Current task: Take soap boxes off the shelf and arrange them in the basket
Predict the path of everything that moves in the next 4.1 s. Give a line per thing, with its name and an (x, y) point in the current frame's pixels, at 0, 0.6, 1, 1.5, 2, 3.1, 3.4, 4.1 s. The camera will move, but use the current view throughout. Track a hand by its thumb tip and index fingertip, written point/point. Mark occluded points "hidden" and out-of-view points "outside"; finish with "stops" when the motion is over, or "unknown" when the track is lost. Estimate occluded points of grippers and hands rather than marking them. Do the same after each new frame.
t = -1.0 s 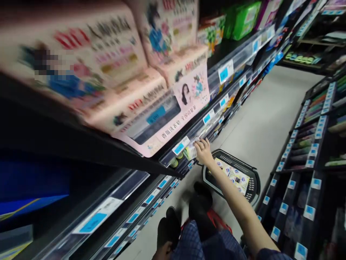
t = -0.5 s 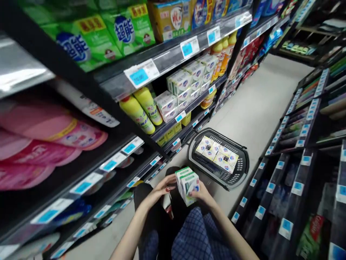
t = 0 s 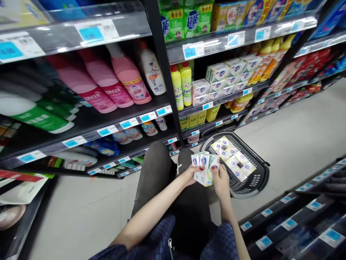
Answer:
white and yellow soap box: (211, 170) (248, 178) (239, 190) (231, 187) (235, 182) (237, 180) (237, 160) (232, 154)
white and green soap box: (200, 165) (213, 164) (210, 173) (210, 175) (210, 172) (210, 173) (210, 173) (209, 169)
left hand: (205, 171)/(208, 163) (215, 162)/(219, 164) (214, 172)/(216, 174) (216, 173)/(217, 174) (216, 172)/(216, 174) (216, 172)/(216, 173) (216, 172)/(216, 173) (214, 167)/(214, 169)
right hand: (212, 165)/(209, 166) (253, 174)/(236, 165) (237, 184)/(231, 172) (233, 182)/(223, 171) (231, 181)/(226, 170) (237, 177)/(238, 175) (233, 160)/(241, 161) (227, 154)/(236, 157)

